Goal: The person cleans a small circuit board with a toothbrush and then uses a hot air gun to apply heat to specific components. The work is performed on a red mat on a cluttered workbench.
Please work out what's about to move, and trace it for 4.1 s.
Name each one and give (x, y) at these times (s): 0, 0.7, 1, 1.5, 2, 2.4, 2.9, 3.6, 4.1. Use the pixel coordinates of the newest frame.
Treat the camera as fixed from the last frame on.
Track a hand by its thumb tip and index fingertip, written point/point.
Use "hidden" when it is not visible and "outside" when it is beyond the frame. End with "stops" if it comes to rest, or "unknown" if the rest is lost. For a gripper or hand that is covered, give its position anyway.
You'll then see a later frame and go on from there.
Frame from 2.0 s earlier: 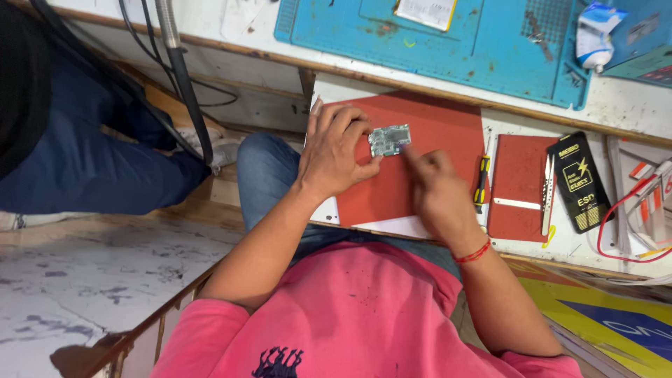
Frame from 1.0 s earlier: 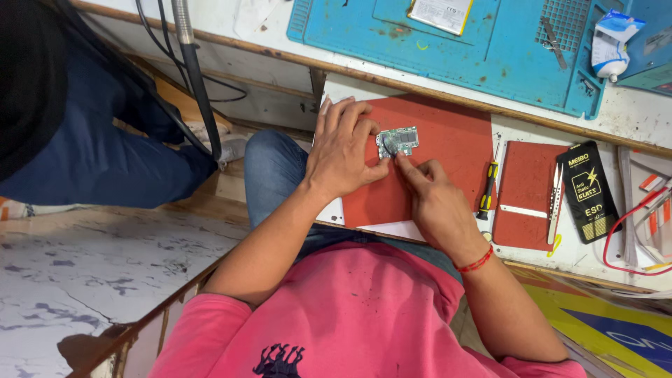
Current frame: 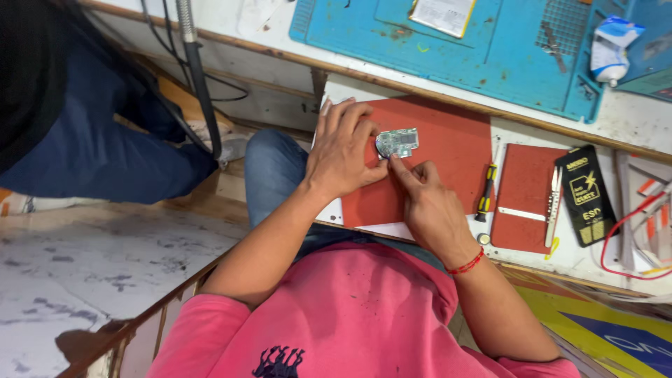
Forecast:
purple toothbrush: (405, 176) (407, 177) (417, 173) (422, 170) (429, 159) (416, 177) (422, 175) (415, 180) (412, 178)

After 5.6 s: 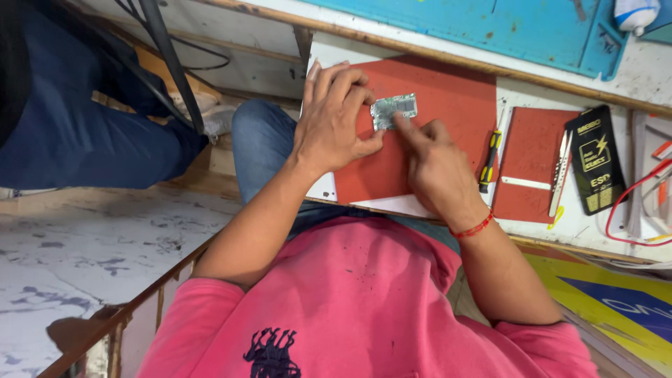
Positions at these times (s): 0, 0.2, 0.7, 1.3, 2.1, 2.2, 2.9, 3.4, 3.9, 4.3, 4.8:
purple toothbrush: (414, 140) (412, 150) (416, 144) (416, 153) (430, 131) (409, 146) (407, 145) (414, 140) (416, 154) (419, 140) (405, 132)
right hand: (414, 141)/(401, 112) (418, 154)/(402, 121) (420, 150)/(406, 111) (422, 149)/(403, 109) (425, 147)/(408, 113) (419, 149)/(399, 116) (412, 148)/(394, 115) (421, 142)/(401, 109) (425, 157)/(407, 123) (419, 146)/(403, 114) (407, 151)/(391, 117)

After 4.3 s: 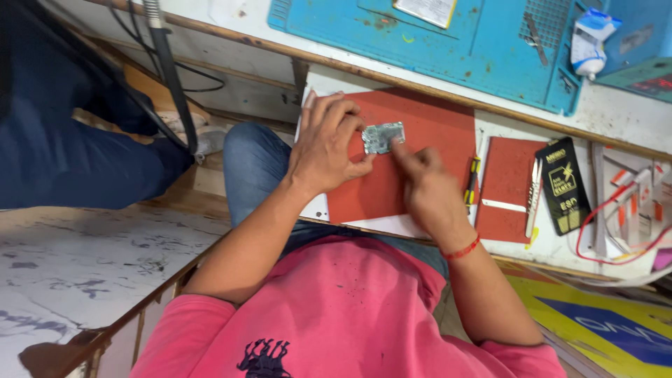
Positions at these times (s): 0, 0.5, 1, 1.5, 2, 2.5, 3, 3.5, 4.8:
purple toothbrush: (410, 165) (396, 158) (422, 158) (421, 160) (418, 158) (415, 165) (417, 164) (415, 156) (391, 170)

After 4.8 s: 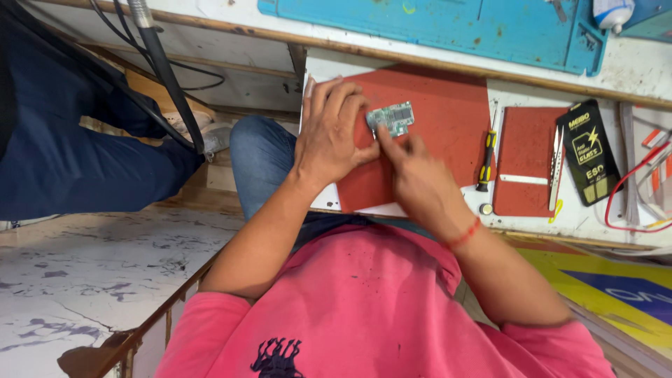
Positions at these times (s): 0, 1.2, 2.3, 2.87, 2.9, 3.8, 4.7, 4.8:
purple toothbrush: (397, 154) (448, 131) (489, 136) stops
black hot air gun with hose: outside outside (384, 128) (337, 150) (335, 147) (319, 143) (318, 153) (314, 141)
left hand: (377, 144)/(368, 105) (356, 122)/(334, 88) (388, 206)/(348, 198) (361, 148)/(360, 133) (355, 142)/(358, 133) (344, 141)/(335, 130) (341, 151)/(334, 140) (329, 139)/(324, 129)
right hand: (404, 160)/(385, 121) (447, 139)/(455, 105) (400, 133)/(414, 114) (381, 166)/(390, 129) (381, 166)/(394, 125) (418, 134)/(413, 107) (407, 135)/(404, 109) (407, 135)/(405, 110)

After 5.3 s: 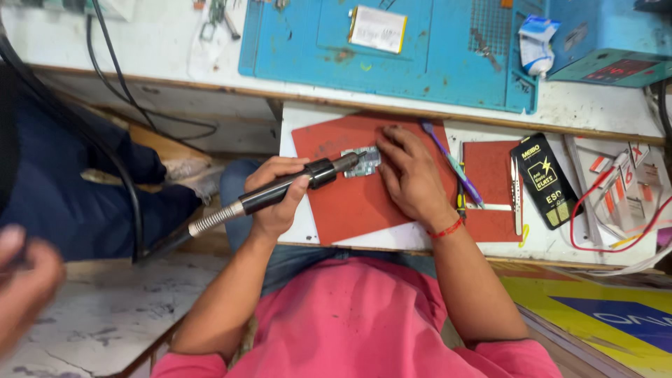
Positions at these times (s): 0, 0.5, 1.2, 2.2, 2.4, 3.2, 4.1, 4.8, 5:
black hot air gun with hose: (294, 184) (291, 167) (292, 173) (293, 170) (295, 169) (304, 185) (306, 183) (298, 175) (300, 178)
left hand: (308, 171)/(303, 162) (304, 162)/(300, 154) (308, 168)/(302, 156) (306, 163)/(300, 153) (308, 166)/(302, 155) (322, 183)/(313, 171) (327, 186)/(316, 170) (316, 172)/(306, 159) (319, 178)/(309, 163)

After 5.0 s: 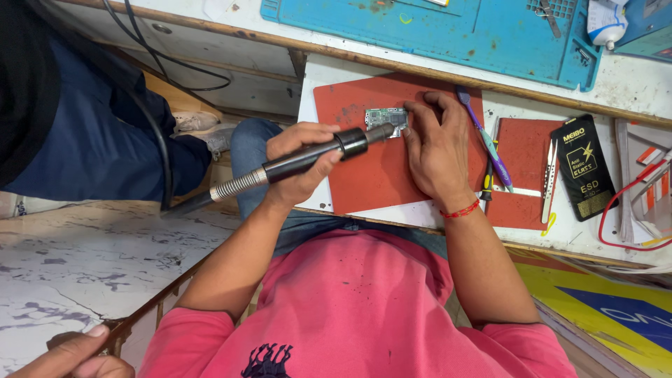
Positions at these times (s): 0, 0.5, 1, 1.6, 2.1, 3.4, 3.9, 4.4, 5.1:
black hot air gun with hose: (319, 154) (314, 142) (306, 153) (310, 154) (309, 148) (306, 146) (301, 147) (304, 166) (308, 158)
left hand: (340, 155)/(330, 138) (331, 139)/(321, 124) (320, 143)/(315, 137) (327, 143)/(322, 138) (322, 143)/(318, 135) (320, 139)/(312, 131) (312, 137)/(309, 131) (317, 158)/(312, 148) (326, 151)/(319, 142)

